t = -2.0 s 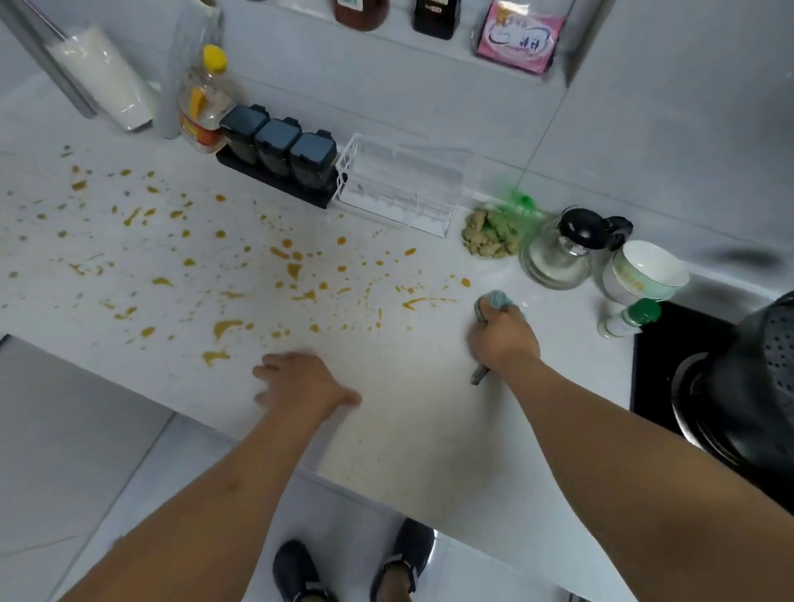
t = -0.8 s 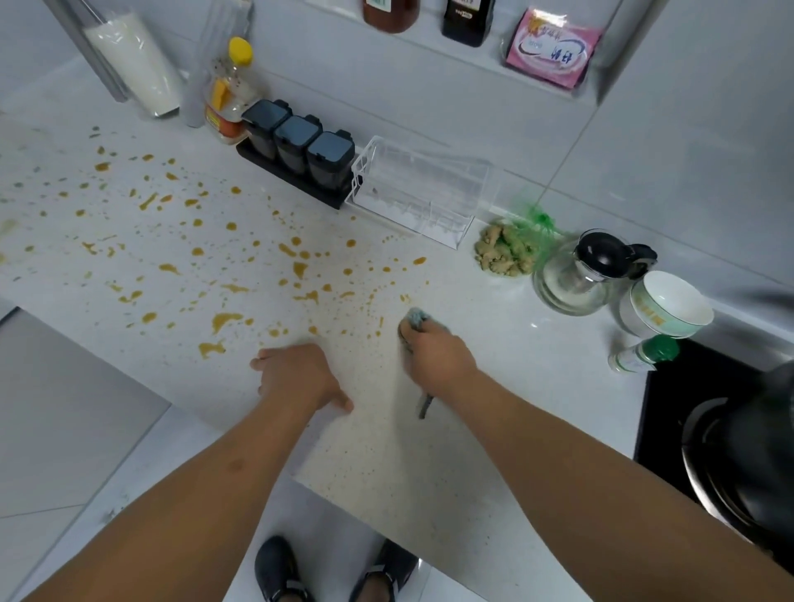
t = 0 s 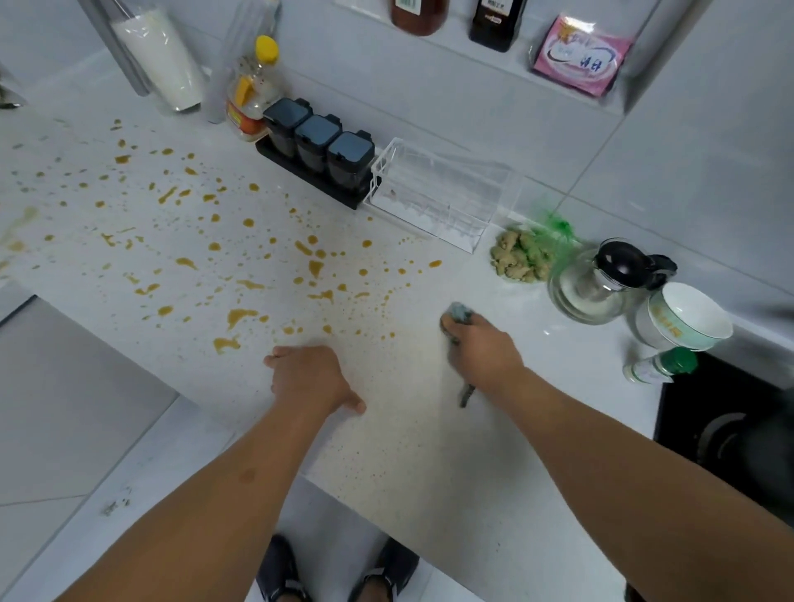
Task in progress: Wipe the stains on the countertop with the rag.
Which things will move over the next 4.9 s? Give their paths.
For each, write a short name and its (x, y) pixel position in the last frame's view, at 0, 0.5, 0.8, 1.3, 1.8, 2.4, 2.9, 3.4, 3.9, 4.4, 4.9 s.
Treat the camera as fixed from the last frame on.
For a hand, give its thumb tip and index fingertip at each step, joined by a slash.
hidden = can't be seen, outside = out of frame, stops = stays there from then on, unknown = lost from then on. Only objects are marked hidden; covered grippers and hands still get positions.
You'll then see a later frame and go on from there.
gray-green cleaning rag: (458, 314) (393, 322) (502, 313) (385, 331) (494, 326) (442, 329) (394, 360) (541, 425) (395, 418) (592, 549) (423, 490)
left hand: (371, 407)/(318, 375) (372, 407)/(320, 376) (376, 408)/(320, 378) (374, 409)/(319, 375) (370, 411)/(316, 371) (371, 408)/(317, 379) (370, 411)/(316, 379) (353, 394)/(302, 356) (358, 446)/(352, 398) (351, 474)/(338, 392) (354, 476)/(339, 391)
right hand: (460, 347)/(444, 331) (397, 356)/(385, 331) (499, 339)/(486, 326) (388, 363)/(372, 336) (516, 339)/(510, 320) (443, 344)/(439, 336) (392, 397)/(391, 372) (526, 456)/(534, 437) (397, 455)/(395, 429) (578, 596)/(589, 550) (424, 547)/(419, 494)

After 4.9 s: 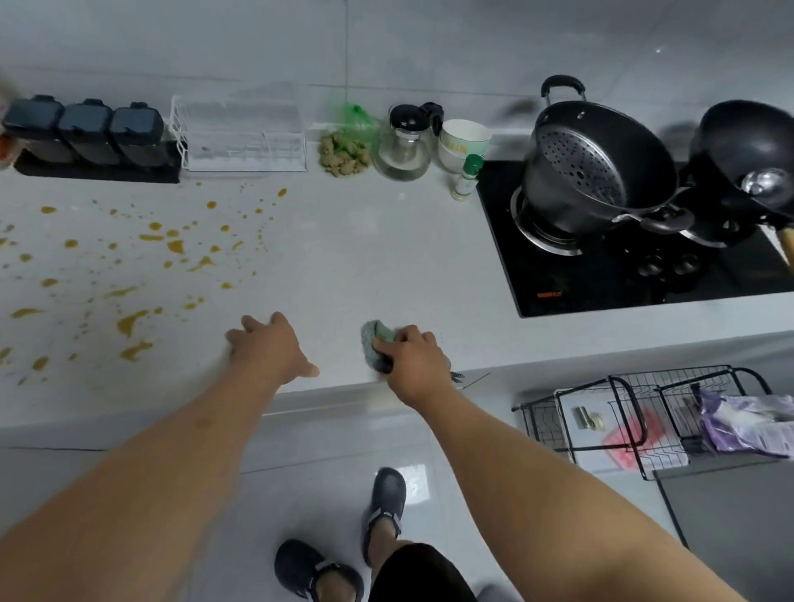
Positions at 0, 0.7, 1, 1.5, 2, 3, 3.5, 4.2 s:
gray-green cleaning rag: (375, 339) (311, 305) (234, 355) (157, 330) (198, 319) (237, 282) (152, 326) (192, 279)
left hand: (323, 369)/(269, 326) (250, 365)/(242, 377) (118, 411)/(105, 426) (6, 435)/outside (15, 426)/outside (40, 418)/outside (42, 420)/outside (48, 416)/outside
right hand: (397, 370)/(375, 345) (318, 332)/(318, 318) (254, 381)/(242, 362) (140, 357)/(169, 341) (200, 349)/(202, 324) (247, 304)/(250, 287) (169, 346)/(165, 325) (196, 305)/(200, 289)

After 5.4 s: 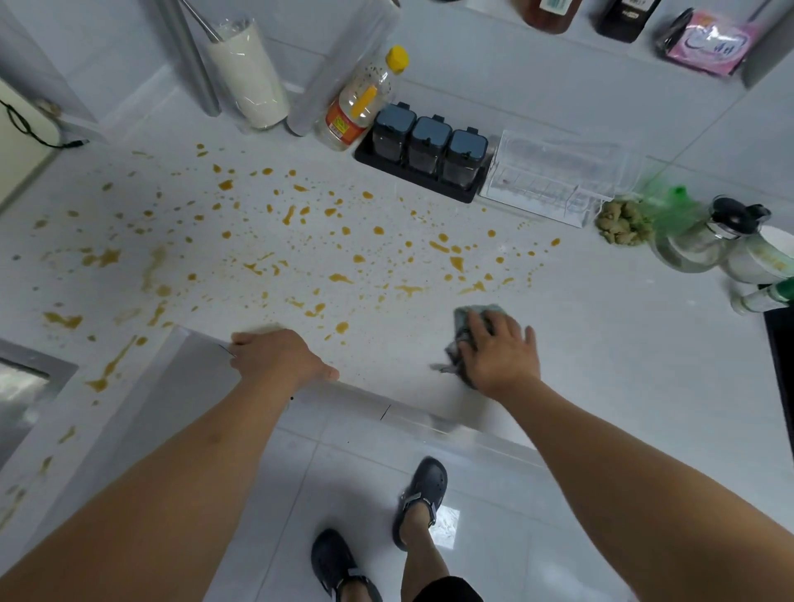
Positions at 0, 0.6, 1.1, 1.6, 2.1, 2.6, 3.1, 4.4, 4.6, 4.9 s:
gray-green cleaning rag: (468, 325) (426, 338) (397, 339) (308, 312) (282, 323) (362, 322) (236, 314) (251, 303) (215, 314) (317, 331)
left hand: (343, 375)/(273, 342) (341, 379)/(271, 343) (338, 373)/(267, 341) (241, 374)/(225, 340) (229, 371)/(226, 342) (222, 369)/(225, 329) (214, 369)/(228, 331) (214, 395)/(204, 373) (224, 385)/(213, 361) (291, 369)/(282, 350)
right hand: (466, 341)/(473, 317) (429, 360)/(431, 330) (397, 357)/(410, 326) (308, 345)/(314, 297) (291, 357)/(270, 322) (351, 354)/(355, 313) (232, 326)/(235, 292) (255, 348)/(234, 310) (231, 369)/(211, 328) (333, 380)/(311, 347)

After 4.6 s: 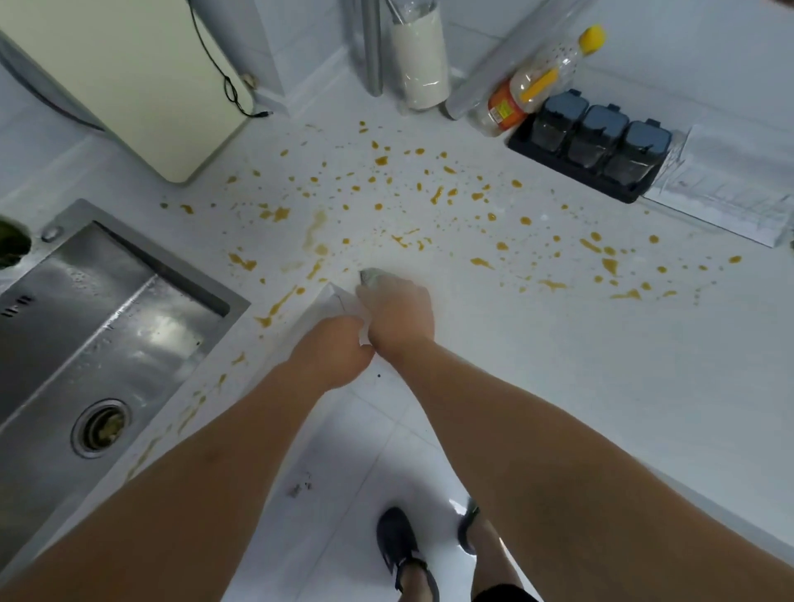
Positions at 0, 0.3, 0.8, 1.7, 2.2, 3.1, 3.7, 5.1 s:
gray-green cleaning rag: (368, 278) (459, 311) (674, 376) (765, 282) (691, 283) (736, 291) (719, 305) (748, 283)
left hand: (370, 344)/(359, 320) (434, 343)/(423, 323) (546, 373)/(496, 336) (653, 336)/(539, 295) (656, 331)/(535, 293) (655, 334)/(539, 292) stops
right hand: (375, 331)/(362, 290) (468, 363)/(450, 325) (661, 411)/(658, 372) (785, 314)/(787, 278) (707, 314)/(691, 291) (753, 315)/(732, 293) (735, 328)/(709, 310) (719, 312)/(732, 293)

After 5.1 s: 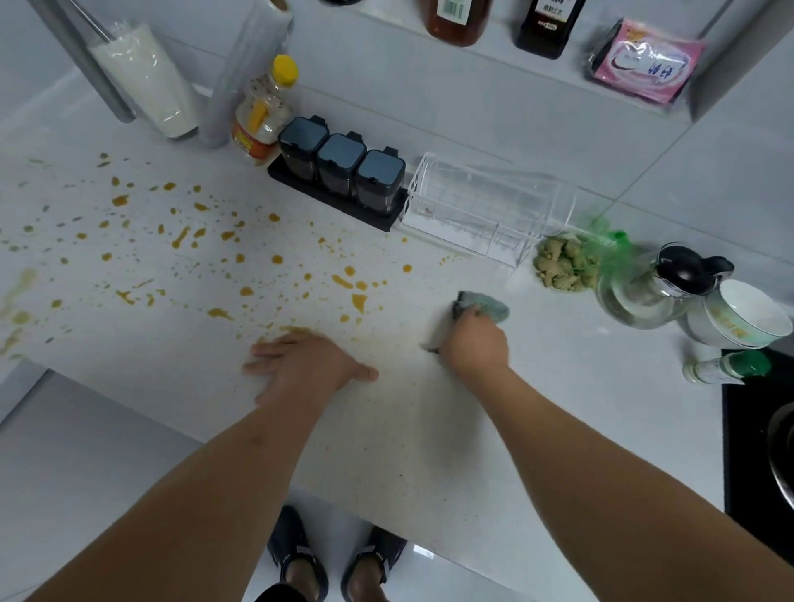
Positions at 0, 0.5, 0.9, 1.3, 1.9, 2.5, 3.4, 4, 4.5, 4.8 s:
gray-green cleaning rag: (479, 307) (407, 323) (358, 320) (405, 321) (366, 331) (426, 300) (451, 273) (371, 257) (363, 279) (362, 257)
left hand: (381, 375)/(275, 341) (380, 375)/(274, 341) (336, 354)/(276, 345) (379, 372)/(280, 341) (377, 371)/(274, 342) (380, 375)/(277, 341) (311, 387)/(207, 344) stops
right hand: (453, 339)/(472, 315) (391, 354)/(412, 315) (343, 338)/(361, 319) (407, 334)/(416, 328) (375, 350)/(371, 334) (428, 330)/(427, 299) (448, 295)/(453, 278) (375, 272)/(370, 252) (363, 302)/(359, 286) (366, 266)/(368, 249)

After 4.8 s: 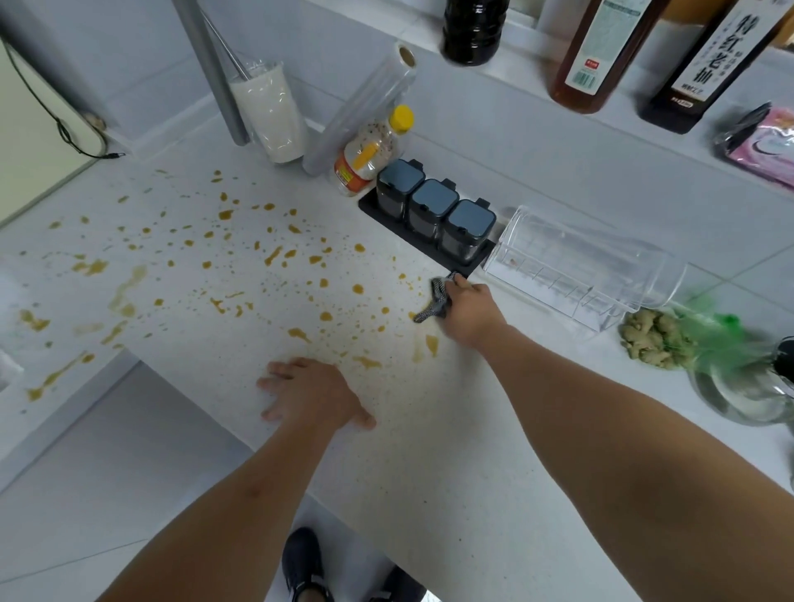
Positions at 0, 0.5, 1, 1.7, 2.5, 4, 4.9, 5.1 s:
gray-green cleaning rag: (439, 298) (430, 318) (453, 325) (524, 340) (476, 373) (332, 408) (387, 421) (509, 434)
left hand: (374, 423)/(285, 361) (374, 424)/(283, 361) (374, 423)/(285, 360) (376, 424)/(292, 362) (376, 428)/(294, 361) (283, 441)/(224, 359) (284, 440)/(246, 366) (280, 443)/(243, 372)
right hand: (443, 308)/(445, 290) (438, 332)/(429, 316) (461, 333)/(448, 319) (505, 371)/(513, 340) (454, 402)/(465, 380) (317, 449)/(337, 421) (380, 463)/(391, 416) (487, 459)/(521, 426)

